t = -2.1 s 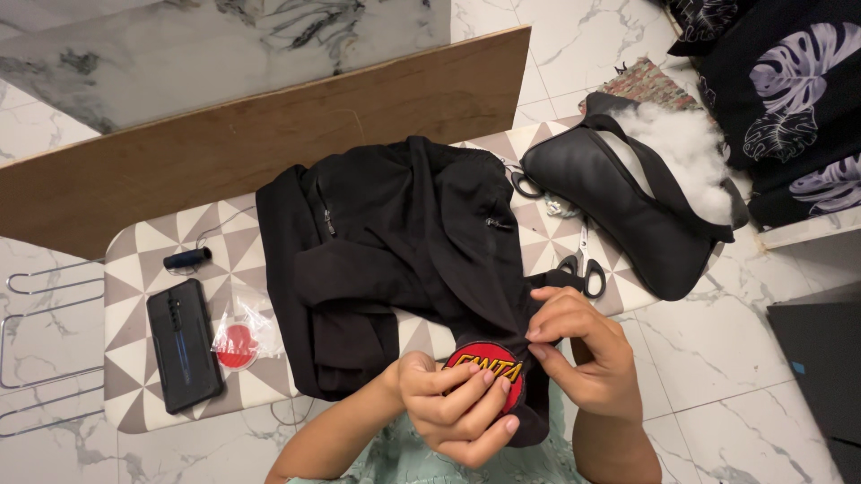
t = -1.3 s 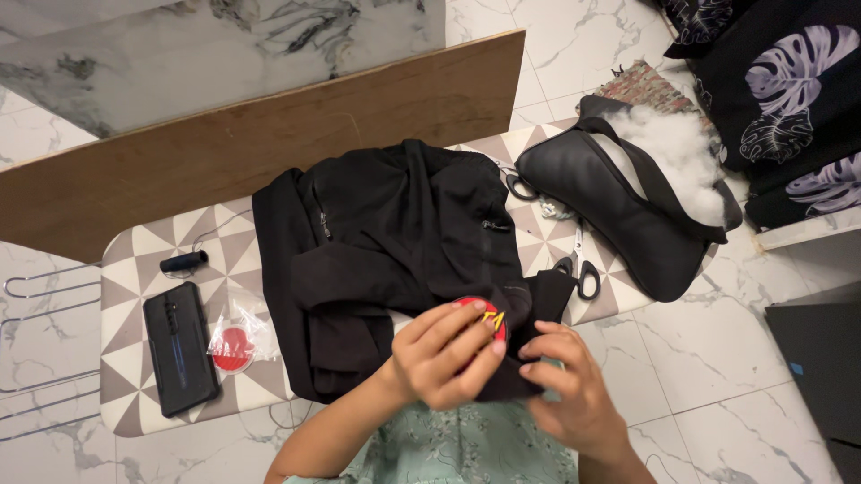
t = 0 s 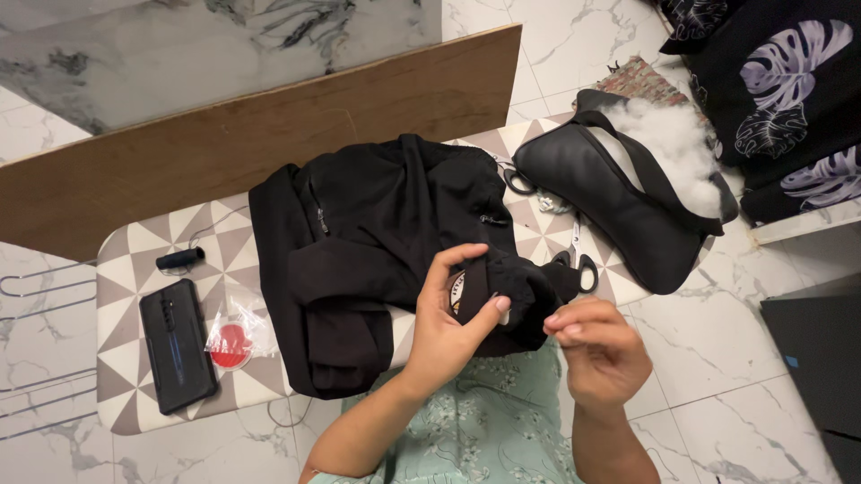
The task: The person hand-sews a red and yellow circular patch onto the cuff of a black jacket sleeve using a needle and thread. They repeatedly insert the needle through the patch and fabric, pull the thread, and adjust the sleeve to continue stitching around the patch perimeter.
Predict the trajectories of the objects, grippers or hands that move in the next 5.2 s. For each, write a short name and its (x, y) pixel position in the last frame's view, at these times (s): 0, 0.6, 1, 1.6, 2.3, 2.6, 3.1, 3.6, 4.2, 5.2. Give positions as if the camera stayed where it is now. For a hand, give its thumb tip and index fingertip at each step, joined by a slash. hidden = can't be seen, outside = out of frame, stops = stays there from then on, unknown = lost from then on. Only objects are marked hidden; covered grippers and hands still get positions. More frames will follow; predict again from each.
sewing needle with thread: (549, 335) (529, 317) (535, 312) (536, 308) (536, 309) stops
left hand: (505, 301)/(487, 254) (516, 316)/(500, 283) (518, 314)/(499, 280) (521, 314)/(503, 280) (521, 313)/(503, 282) (521, 314)/(502, 281) stops
right hand: (557, 328)/(576, 328) (546, 321)/(564, 323) (552, 316)/(570, 320) (547, 313)/(568, 316) (544, 313)/(566, 317) (546, 313)/(568, 319) (552, 314)/(571, 318) stops

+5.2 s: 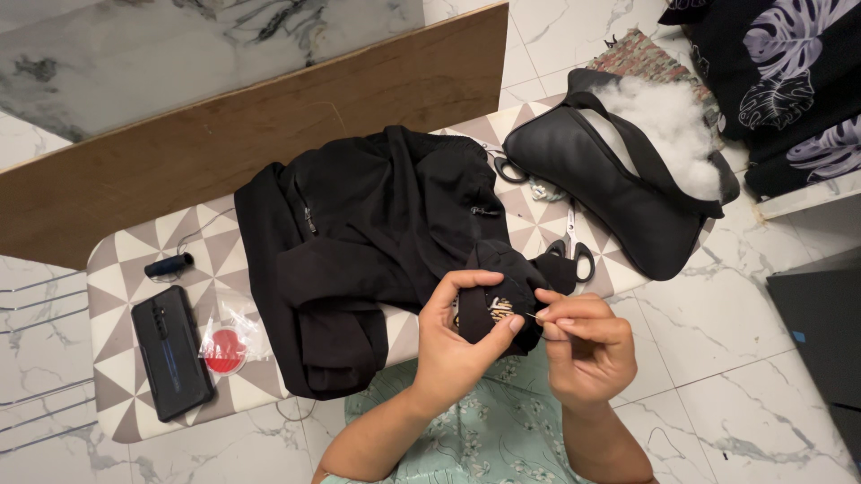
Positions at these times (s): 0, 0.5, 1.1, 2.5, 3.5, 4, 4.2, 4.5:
black jacket: (389, 257) (389, 257) (390, 256) (393, 265) (394, 272) stops
red and yellow round patch: hidden hidden hidden hidden (499, 384) (500, 385) (513, 382) (514, 375)
sewing needle with thread: (533, 316) (536, 313) (534, 317) hidden hidden (519, 364) (518, 358) (527, 353)
left hand: (519, 320)/(499, 283) (517, 318)/(498, 283) (516, 316)/(498, 281) (510, 362)/(499, 254) (501, 385)/(496, 394) (501, 393)/(495, 396) (503, 376)/(492, 385) (505, 376)/(492, 382)
right hand: (549, 319)/(570, 323) (551, 317)/(572, 321) (539, 319)/(557, 327) (532, 317)/(497, 296) (554, 364)/(562, 358) (519, 364)/(530, 354) (515, 354)/(529, 349) (523, 356)/(536, 344)

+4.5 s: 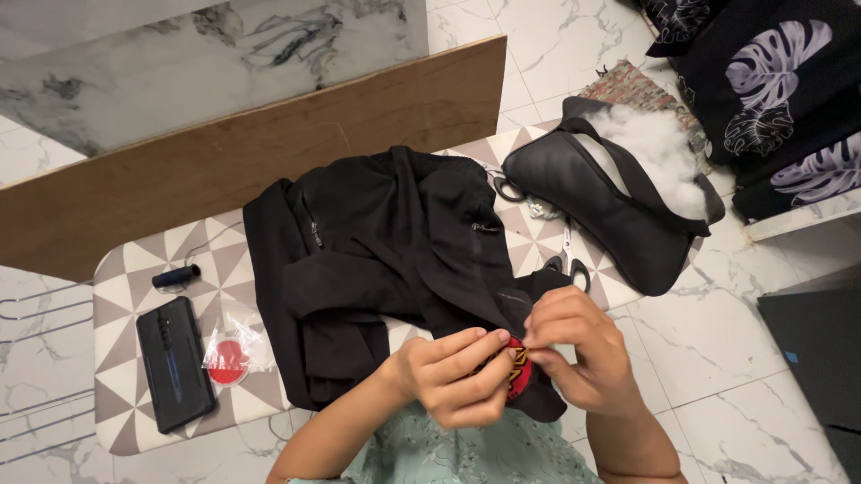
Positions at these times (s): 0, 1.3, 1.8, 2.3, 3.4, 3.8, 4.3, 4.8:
red and yellow round patch: (513, 370) (484, 335) (497, 363) (488, 310) (493, 302) (455, 321) (467, 343) (477, 340)
sewing needle with thread: (525, 348) hidden hidden hidden hidden (499, 343) (509, 335) (524, 322)
left hand: (504, 370)/(491, 377) (479, 341)/(456, 352) (491, 359)/(486, 360) (398, 316)/(377, 308) (514, 403)/(527, 388) (480, 324)/(474, 310) (494, 345)/(481, 324) (499, 339)/(491, 323)

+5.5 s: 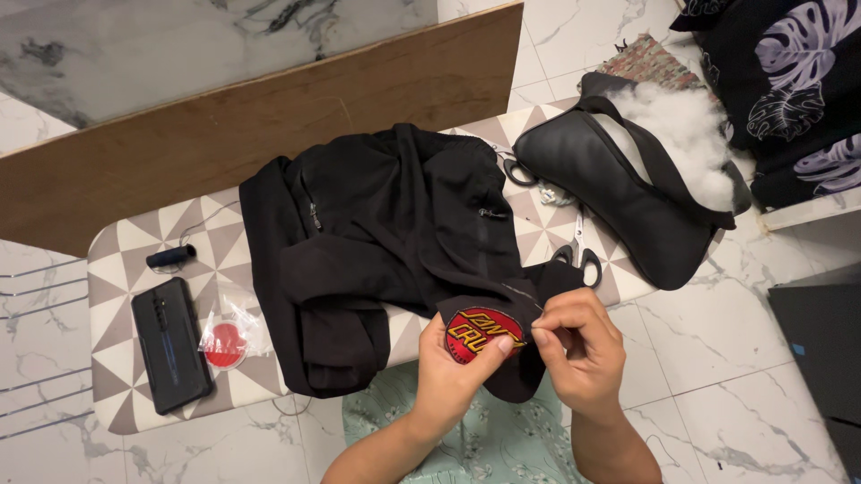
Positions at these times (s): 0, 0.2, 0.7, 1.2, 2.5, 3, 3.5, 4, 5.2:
red and yellow round patch: (483, 335) (485, 336) (484, 335) (484, 338) (482, 334) (481, 335) (484, 337) (479, 329) (469, 323)
sewing needle with thread: (530, 328) (536, 319) (539, 335) (528, 351) (530, 338) (531, 334) (524, 326) (508, 320) (526, 341)
left hand: (507, 340)/(496, 317) (513, 343)/(499, 321) (512, 340)/(496, 317) (514, 341)/(496, 318) (517, 344)/(492, 313) (517, 342)/(491, 309) (515, 335)/(487, 305) (509, 328)/(475, 296) (502, 322)/(477, 299)
right hand: (537, 326)/(543, 324) (539, 321)/(546, 319) (545, 334)/(553, 332) (533, 355)/(544, 351) (548, 339)/(549, 332) (548, 337)/(547, 331) (554, 351)/(537, 323) (532, 336)/(521, 312) (542, 341)/(562, 341)

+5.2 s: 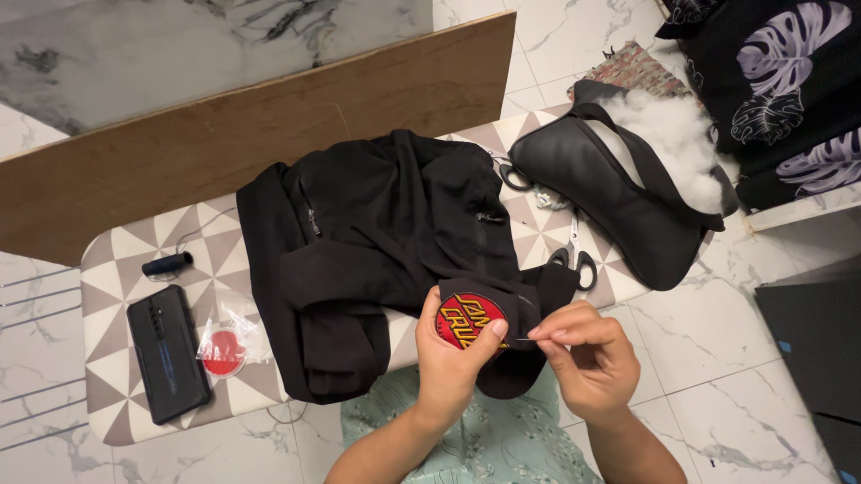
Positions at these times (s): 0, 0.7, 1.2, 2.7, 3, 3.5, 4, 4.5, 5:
sewing needle with thread: (526, 339) (518, 337) (519, 338) (522, 342) (522, 342) (522, 341) (521, 339) (507, 329) (515, 333)
right hand: (542, 338)/(561, 338) (532, 337)/(553, 342) (529, 338)/(554, 342) (530, 344)/(555, 348) (529, 343)/(554, 347) (529, 342)/(553, 349) (530, 337)/(545, 347) (517, 331)/(519, 337) (523, 332)/(531, 331)

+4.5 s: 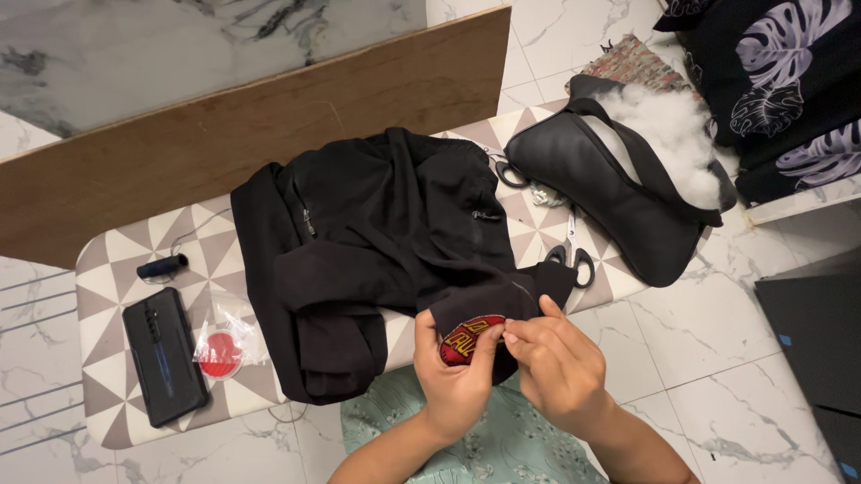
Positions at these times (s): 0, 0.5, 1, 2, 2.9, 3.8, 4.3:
red and yellow round patch: (472, 340) (478, 331) (480, 334) (483, 318) hidden hidden hidden
sewing needle with thread: (504, 331) (512, 334) (515, 337) hidden hidden (515, 330) (521, 339)
left hand: (497, 326)/(469, 306) (506, 324)/(480, 299) (507, 329)/(483, 304) (499, 325)/(473, 287) (499, 334)/(448, 276) (497, 310)/(484, 290) (508, 301)/(478, 274)
right hand: (514, 333)/(517, 338) (520, 334)/(528, 333) (520, 337)/(528, 336) (483, 392)/(510, 366) (560, 297)/(562, 289) (519, 341)/(521, 333) (519, 342)/(525, 345)

